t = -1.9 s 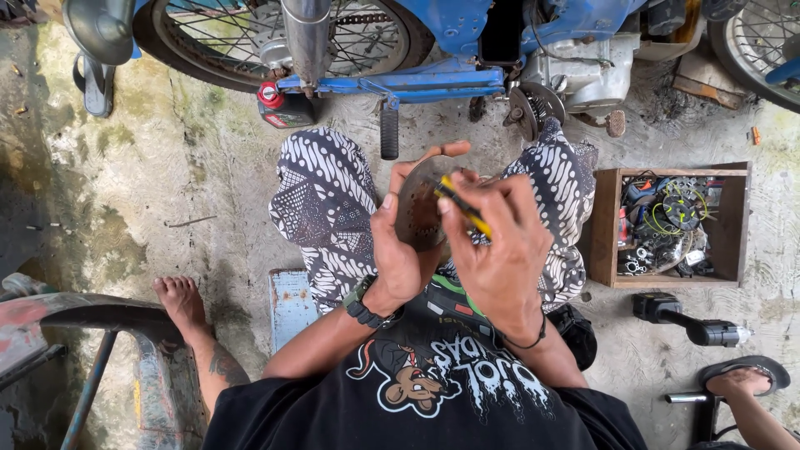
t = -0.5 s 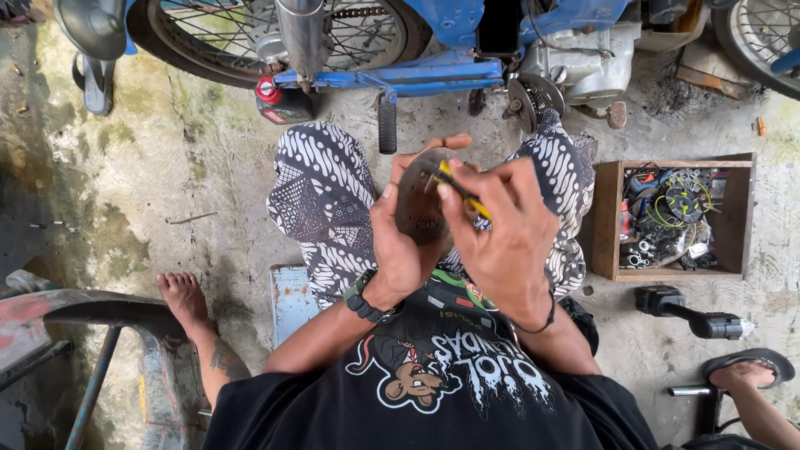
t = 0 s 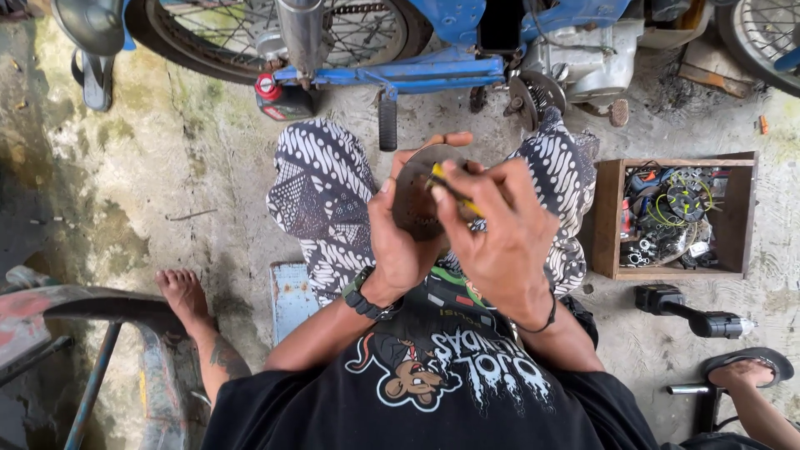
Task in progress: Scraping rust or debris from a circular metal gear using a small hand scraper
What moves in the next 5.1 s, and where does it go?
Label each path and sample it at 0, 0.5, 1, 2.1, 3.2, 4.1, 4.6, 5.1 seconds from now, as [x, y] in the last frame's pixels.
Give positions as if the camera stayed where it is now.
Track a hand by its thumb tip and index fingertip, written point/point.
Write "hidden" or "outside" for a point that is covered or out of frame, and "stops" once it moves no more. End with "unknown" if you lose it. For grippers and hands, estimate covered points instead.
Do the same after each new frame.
rusty metal gear disc: [428, 193] [425, 192] [426, 186] [447, 183] [427, 187] stops
yellow and black hand scraper: [460, 191] [457, 185] [452, 186] [510, 203] [503, 186] [457, 185] stops
left hand: [385, 179]/[440, 155] [383, 176]/[432, 161] [385, 175]/[439, 158] [408, 160]/[439, 144] [376, 156]/[451, 128] [387, 159]/[443, 137] [387, 163]/[439, 130] [389, 166]/[446, 129]
right hand: [440, 189]/[445, 172] [443, 184]/[448, 168] [436, 194]/[439, 176] [498, 196]/[500, 172] [479, 175]/[487, 149] [440, 175]/[439, 161] stops

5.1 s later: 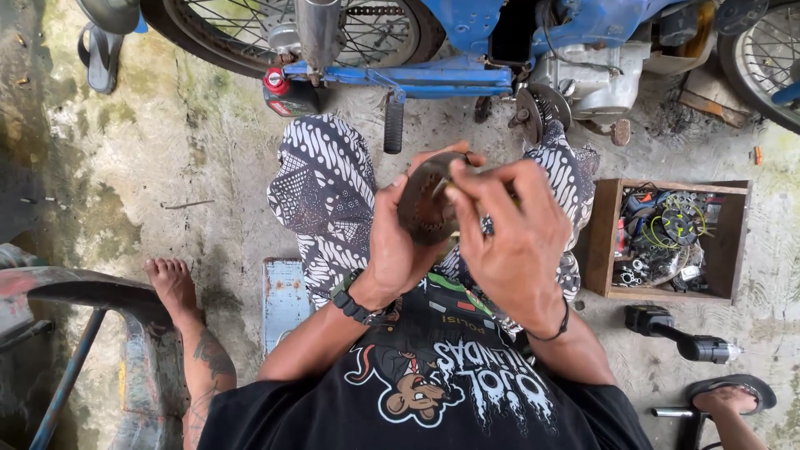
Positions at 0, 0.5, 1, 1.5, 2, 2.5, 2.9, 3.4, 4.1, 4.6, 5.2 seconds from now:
rusty metal gear disc: [431, 198] [438, 194] [438, 195] [440, 194] [437, 199] [440, 197] stops
yellow and black hand scraper: [468, 201] [485, 194] [483, 202] [480, 206] [467, 214] [467, 212] [474, 201] [470, 212] [479, 214] [477, 212] [480, 207]
right hand: [455, 188]/[456, 176] [467, 177]/[468, 170] [466, 184]/[465, 172] [456, 192]/[454, 180] [442, 203]/[443, 190] [445, 202]/[449, 196] [458, 193]/[460, 180] [450, 202]/[450, 192] [459, 202]/[459, 191] [460, 199]/[459, 189] [465, 194]/[464, 184]

